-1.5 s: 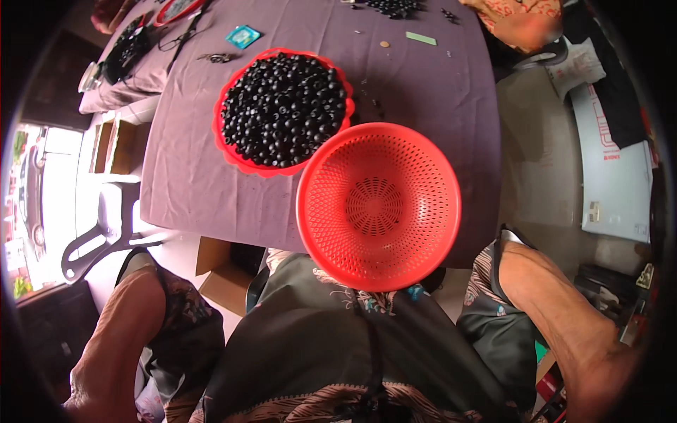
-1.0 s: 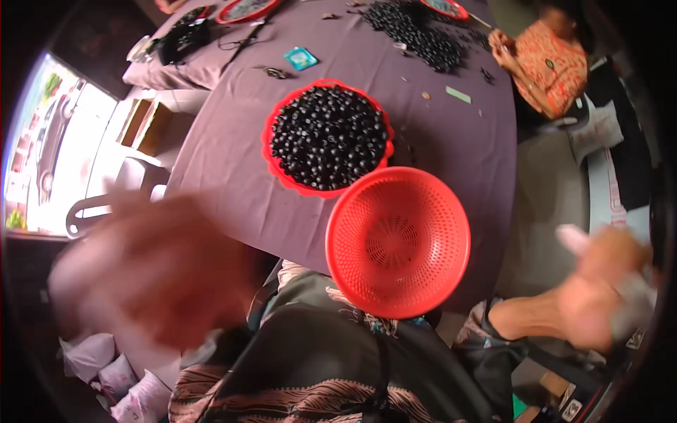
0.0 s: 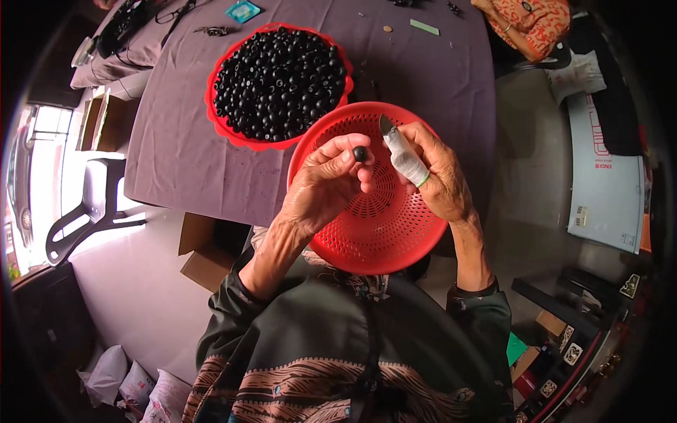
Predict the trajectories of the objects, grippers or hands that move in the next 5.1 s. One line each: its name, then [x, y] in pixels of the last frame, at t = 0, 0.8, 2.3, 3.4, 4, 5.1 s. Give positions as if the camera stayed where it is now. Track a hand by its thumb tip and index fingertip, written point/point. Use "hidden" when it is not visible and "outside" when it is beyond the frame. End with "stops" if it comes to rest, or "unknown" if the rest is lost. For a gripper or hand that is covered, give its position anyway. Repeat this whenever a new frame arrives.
small knife with white handle: [394, 139] [408, 143] [389, 148] [392, 162] [384, 150] [392, 147]
right hand: [394, 152]/[391, 146] [414, 143]/[395, 162] [360, 177]/[401, 152] [368, 179]/[404, 164] [358, 177]/[398, 151] [363, 174]/[405, 149]

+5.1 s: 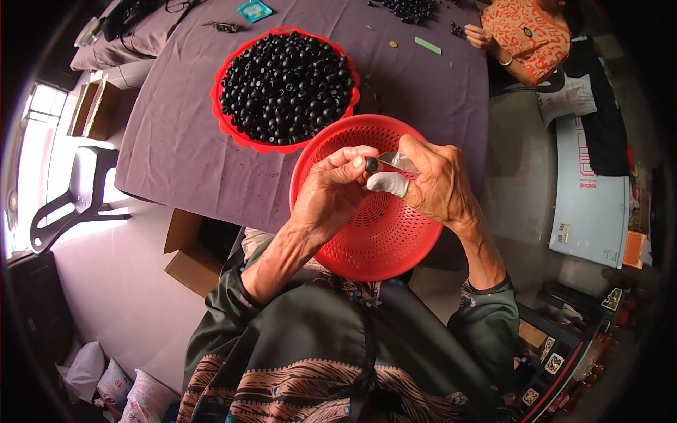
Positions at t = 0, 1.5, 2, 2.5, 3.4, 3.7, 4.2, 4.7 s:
small knife with white handle: [399, 161] [407, 165] [396, 162] [395, 160] [393, 158] [390, 159] [387, 163] [380, 169]
right hand: [370, 184]/[409, 163] [377, 181]/[413, 169] [368, 178]/[403, 163] [369, 181]/[402, 160] [363, 181]/[401, 162] [360, 183]/[398, 163] [361, 182]/[398, 166] [364, 186]/[396, 177]

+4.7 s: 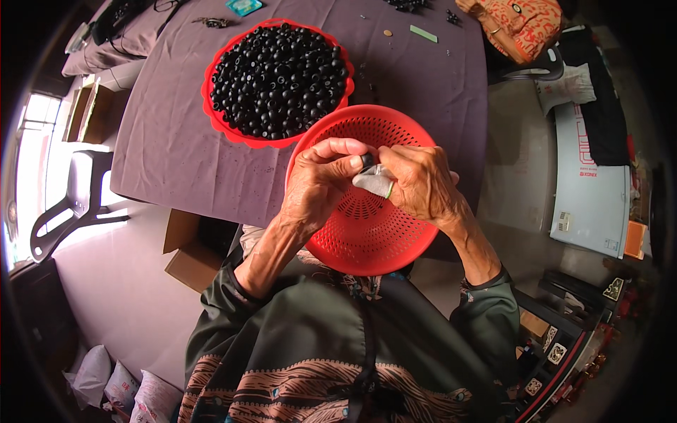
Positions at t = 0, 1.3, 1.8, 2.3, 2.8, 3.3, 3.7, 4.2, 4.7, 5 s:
small knife with white handle: [377, 162] [373, 189] [395, 176] [388, 173] [392, 167] [418, 147] [414, 155] [412, 155] [401, 149] [398, 147]
black plastic bead: [366, 161] hidden hidden [374, 158] [374, 158] hidden hidden hidden [373, 140] [369, 145]
left hand: [355, 159]/[360, 147] [358, 174]/[361, 161] [363, 188]/[371, 181] [286, 112]/[286, 102] [283, 95]/[282, 84] [368, 159]/[368, 156] [371, 171]/[379, 162] [376, 177]/[381, 171] [358, 131]/[376, 127] [353, 134]/[370, 131]
right hand: [361, 179]/[393, 170] [376, 184]/[362, 163] [379, 185]/[385, 169] [382, 182]/[388, 175] [390, 174]/[395, 169] [409, 155]/[416, 154] [405, 164]/[410, 161] [399, 165]/[406, 163] [388, 160]/[398, 155] [370, 159]/[395, 151]

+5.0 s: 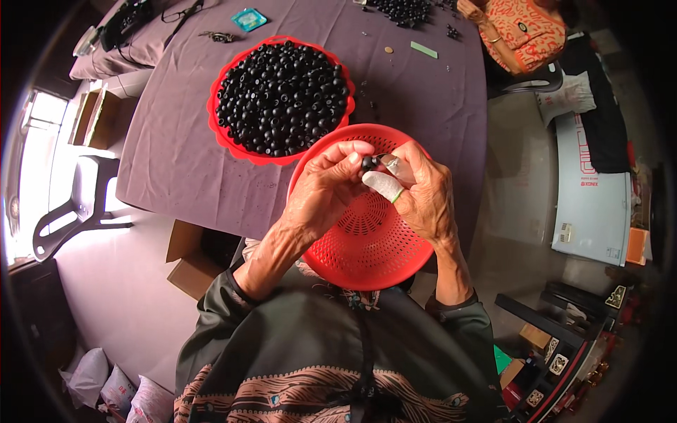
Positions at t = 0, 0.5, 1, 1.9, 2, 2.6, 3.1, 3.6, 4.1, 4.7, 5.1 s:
left hand: [352, 153]/[369, 149] [360, 158]/[368, 150] [361, 154]/[372, 142] [355, 166]/[360, 140] [355, 170]/[361, 146] [356, 175]/[363, 155] [360, 175]/[365, 158] stops
right hand: [368, 177]/[393, 169] [376, 169]/[377, 148] [374, 172]/[380, 153] [391, 176]/[389, 186] [384, 176]/[388, 185] [358, 197]/[396, 177] [359, 194]/[395, 175] [360, 187]/[393, 178] [365, 186]/[403, 175] [375, 181]/[394, 173] [359, 194]/[395, 174]

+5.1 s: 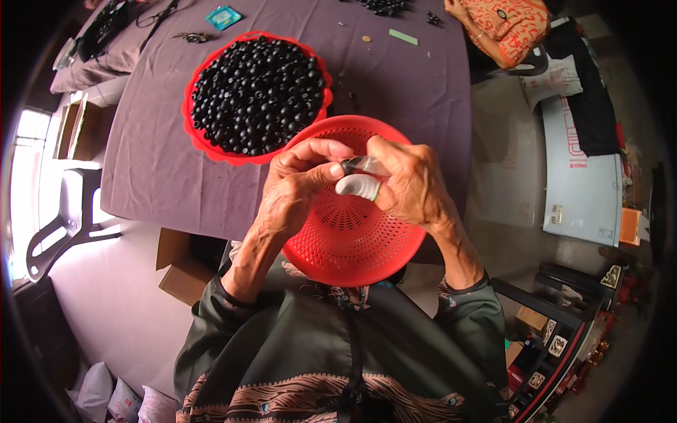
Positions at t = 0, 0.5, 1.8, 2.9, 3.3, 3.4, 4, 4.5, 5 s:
small knife with white handle: [369, 165] [364, 163] [365, 168] [363, 167] [366, 168] [361, 171] [394, 126] [387, 126] [372, 123]
left hand: [343, 167]/[346, 151] [340, 167]/[343, 151] [340, 168]/[343, 155] [339, 168]/[342, 155] [343, 177]/[347, 167] [343, 192]/[350, 181] [322, 212]/[328, 208] [339, 225]/[352, 207] [346, 220]/[363, 204]
right hand: [341, 190]/[379, 167] [340, 191]/[377, 164] [343, 187]/[374, 170] [337, 191]/[375, 170] [340, 190]/[378, 173] [338, 191]/[375, 176] [369, 130]/[379, 101] [346, 77]/[370, 47] [349, 122]/[360, 87]

